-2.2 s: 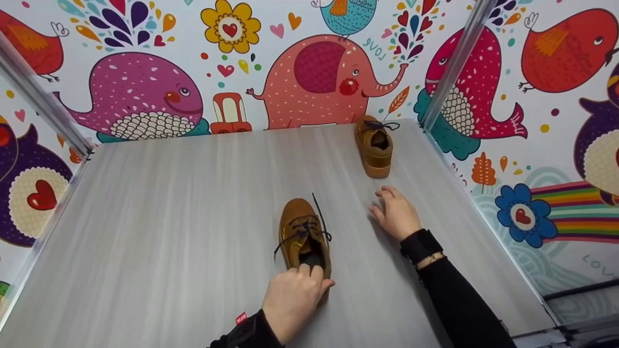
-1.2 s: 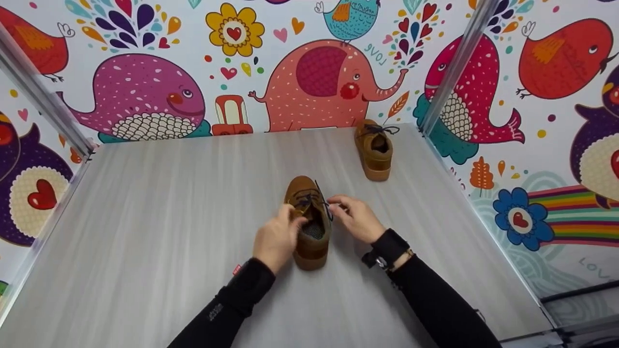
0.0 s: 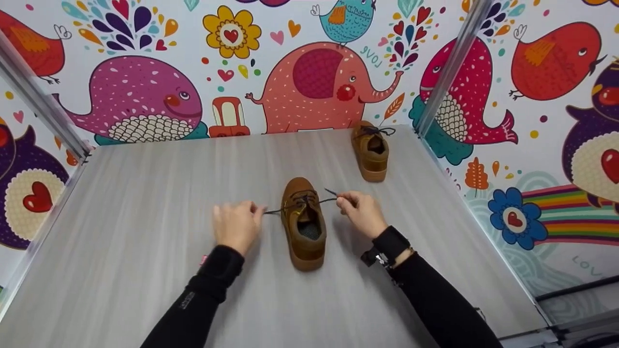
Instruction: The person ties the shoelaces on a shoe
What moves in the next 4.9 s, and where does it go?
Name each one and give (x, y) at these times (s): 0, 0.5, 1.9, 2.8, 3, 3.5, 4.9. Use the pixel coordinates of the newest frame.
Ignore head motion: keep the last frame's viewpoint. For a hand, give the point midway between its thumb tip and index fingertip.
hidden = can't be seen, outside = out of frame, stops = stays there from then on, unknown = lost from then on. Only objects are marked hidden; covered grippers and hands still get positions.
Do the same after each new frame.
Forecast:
dark shoelace: (302, 203) (304, 200) (313, 193) (313, 193) (312, 194) (312, 194) (304, 197)
left hand: (261, 216) (292, 207) (307, 195) (306, 194) (305, 194) (308, 194) (263, 186)
right hand: (337, 202) (327, 194) (343, 197) (327, 200) (324, 205) (319, 206) (375, 187)

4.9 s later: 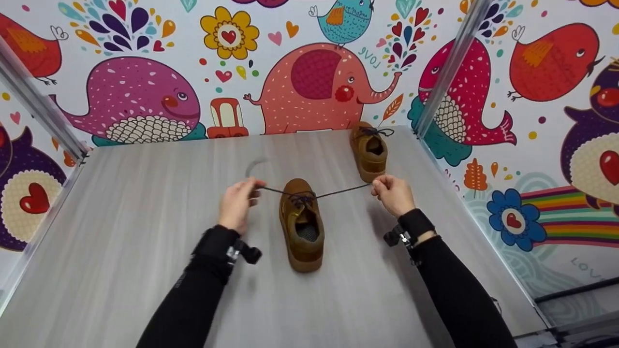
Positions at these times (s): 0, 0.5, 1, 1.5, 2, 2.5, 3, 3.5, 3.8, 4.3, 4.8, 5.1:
dark shoelace: (302, 198) (302, 205) (302, 206) (303, 203) (303, 203) (302, 207) (301, 204) (306, 202) (309, 201) (314, 194) (306, 195) (306, 193)
left hand: (260, 188) (232, 224) (243, 212) (290, 214) (290, 211) (273, 225) (269, 201) (297, 189) (304, 194) (309, 200) (305, 205) (306, 205)
right hand: (374, 188) (390, 200) (374, 201) (318, 199) (315, 205) (329, 216) (333, 212) (333, 209) (333, 207) (319, 187) (307, 198) (309, 202)

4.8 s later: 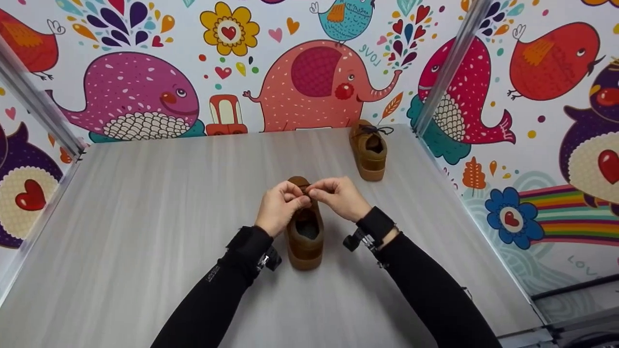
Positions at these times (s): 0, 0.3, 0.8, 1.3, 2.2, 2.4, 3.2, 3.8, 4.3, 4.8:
left hand: (306, 202) (306, 202) (286, 185) (285, 192) (264, 198) (262, 197) unknown
right hand: (308, 196) (309, 199) (319, 197) (323, 199) (321, 191) (321, 191) (324, 192) (322, 189) (321, 213) (322, 210)

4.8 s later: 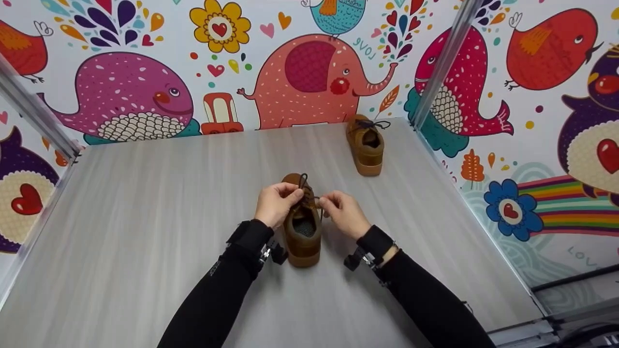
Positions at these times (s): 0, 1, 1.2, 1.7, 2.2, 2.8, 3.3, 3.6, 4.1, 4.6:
left hand: (302, 195) (298, 196) (296, 196) (294, 197) (296, 196) (295, 197) (298, 200) (298, 200) (296, 201) (288, 205)
right hand: (318, 207) (310, 201) (310, 202) (310, 202) (305, 198) (302, 197) (306, 188) (308, 182) (314, 185) (322, 197)

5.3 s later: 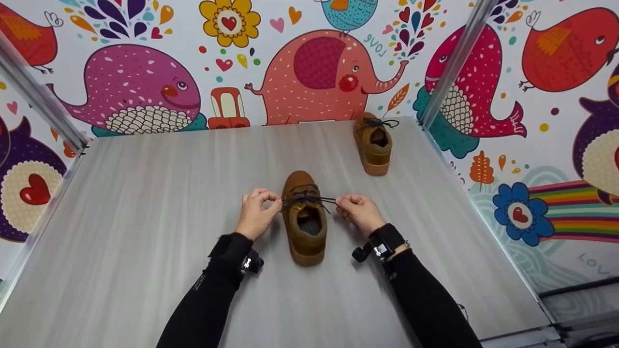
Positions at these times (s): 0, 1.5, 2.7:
brown leather shoe: (305, 217) (303, 217) (340, 149)
dark shoelace: (307, 198) (305, 195) (339, 129)
left hand: (281, 207) (272, 244) (267, 246)
right hand: (336, 209) (310, 244) (341, 165)

